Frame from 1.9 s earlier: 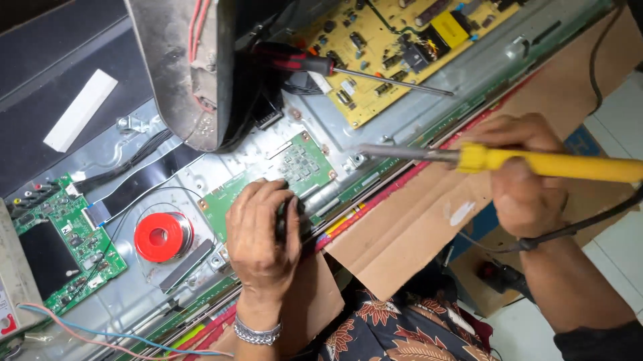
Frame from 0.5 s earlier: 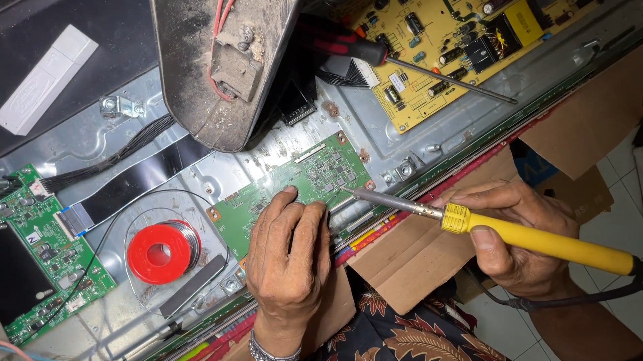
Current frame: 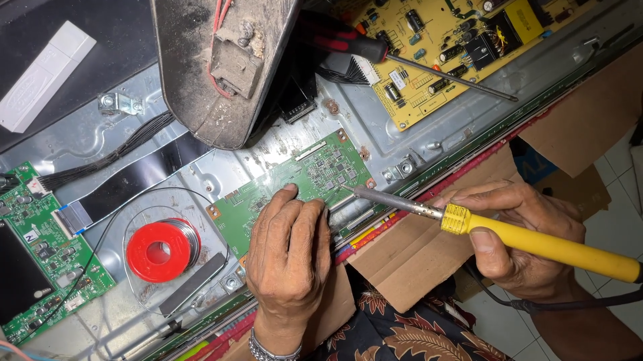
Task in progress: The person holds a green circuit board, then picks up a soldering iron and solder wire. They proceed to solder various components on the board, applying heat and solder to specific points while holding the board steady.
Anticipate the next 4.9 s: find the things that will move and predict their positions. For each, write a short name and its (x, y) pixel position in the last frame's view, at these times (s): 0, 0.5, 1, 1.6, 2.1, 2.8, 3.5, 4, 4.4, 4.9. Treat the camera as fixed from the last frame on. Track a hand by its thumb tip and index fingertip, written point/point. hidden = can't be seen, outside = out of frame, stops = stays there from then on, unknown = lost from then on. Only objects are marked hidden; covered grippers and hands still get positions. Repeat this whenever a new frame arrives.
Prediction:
yellow soldering iron: (482, 225) (482, 227) (482, 228) (478, 237) (477, 239) (479, 237) (480, 235) stops
right hand: (474, 221)/(466, 203) (476, 224)/(468, 207) (472, 224)/(466, 207) (465, 226)/(458, 207) (462, 230)/(459, 211) (468, 230)/(460, 211) (468, 231)/(462, 210) (469, 226)/(462, 205) stops

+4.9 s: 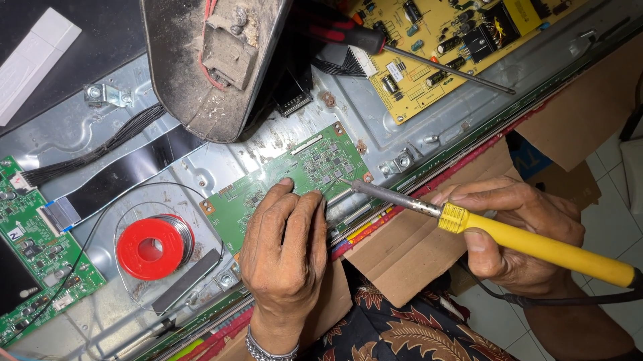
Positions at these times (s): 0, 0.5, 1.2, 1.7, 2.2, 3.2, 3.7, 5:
yellow soldering iron: (479, 226) outside (532, 250) (573, 166) (458, 137) (466, 123) (459, 124) (460, 126)
small green circuit board: (285, 179) (306, 183) (330, 173) (301, 188) (282, 176) stops
left hand: (317, 201)/(314, 196) (323, 203)/(321, 197) (319, 207)/(323, 195) (336, 209)/(332, 203) (311, 208)/(310, 203) (309, 187)/(306, 182) stops
right hand: (468, 221)/(464, 201) outside (528, 236)/(531, 229) (599, 184)/(551, 141) (447, 153)/(427, 119) (456, 123)/(444, 111) (451, 128)/(433, 113) (452, 131)/(433, 115)

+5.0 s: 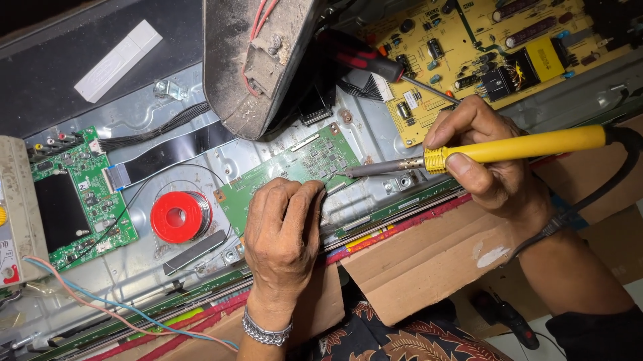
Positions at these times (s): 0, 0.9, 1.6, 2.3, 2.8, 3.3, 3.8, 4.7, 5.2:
yellow soldering iron: (462, 155) (465, 157) (459, 190) (455, 203) (458, 199) (454, 213) (452, 222) (452, 215) (456, 213)
right hand: (453, 158)/(440, 142) (455, 162)/(446, 141) (445, 190)/(439, 171) (441, 200)/(435, 183) (443, 195)/(437, 179) (437, 209)/(429, 193) (433, 217)/(432, 198) (436, 212)/(437, 192) (441, 211)/(442, 190)

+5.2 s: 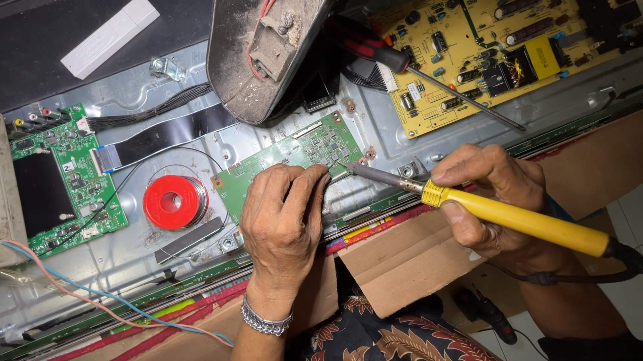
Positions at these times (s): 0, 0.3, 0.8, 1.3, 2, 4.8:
yellow soldering iron: (460, 202) (457, 200) (457, 200) (456, 199) (459, 198) (588, 191)
dusty black work lamp: (262, 56) (262, 56) (262, 56) (262, 56) (262, 56) outside
left hand: (323, 171)/(319, 169) (323, 170)/(320, 168) (322, 172)/(319, 167) (320, 172)/(317, 168) (319, 171)/(317, 168) outside
right hand: (445, 200)/(447, 180) (443, 198)/(442, 178) (440, 198)/(442, 178) (439, 198)/(440, 178) (443, 196)/(444, 177) (613, 228)/(592, 178)

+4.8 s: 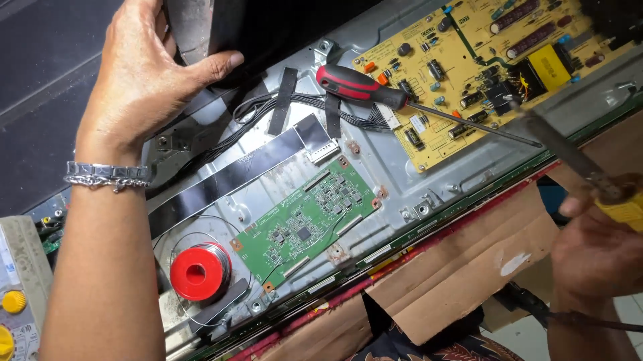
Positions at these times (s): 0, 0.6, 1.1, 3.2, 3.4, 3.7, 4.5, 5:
yellow soldering iron: (625, 206) (631, 247) outside outside outside outside outside (523, 344)
small green circuit board: (306, 223) (306, 223) (306, 223) (298, 200) (287, 214) (339, 243) (339, 222) (334, 216)
dusty black work lamp: (216, 35) (214, 19) (379, 99) (455, 161) stops
left hand: (242, 56)/outside (260, 67)/outside (270, 42)/outside (315, 239)/(274, 173) (295, 260)/(271, 183) (349, 266)/(339, 210) (346, 239)/(336, 208) (325, 223)/(330, 217)
right hand: outside/(627, 188) (641, 273)/(607, 219) outside (552, 350)/outside (560, 333)/(554, 357) outside/(512, 351) outside/(535, 318) (518, 345)/(493, 297)

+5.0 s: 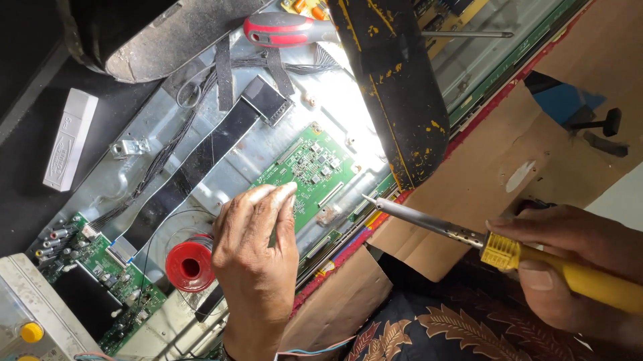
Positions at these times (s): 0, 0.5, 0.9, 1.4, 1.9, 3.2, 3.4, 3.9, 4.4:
yellow soldering iron: (527, 261) (472, 247) (464, 245) (457, 248) stops
small green circuit board: (296, 183) (286, 187) stops
left hand: (288, 193)/(291, 185) (304, 193)/(301, 186) (308, 196)/(303, 187) (306, 194)/(305, 187) (303, 198)/(304, 186) stops
right hand: (521, 263)/(490, 222) (466, 253)/(453, 212) (452, 238)/(446, 207) (447, 241)/(436, 209) (443, 240)/(428, 212) stops

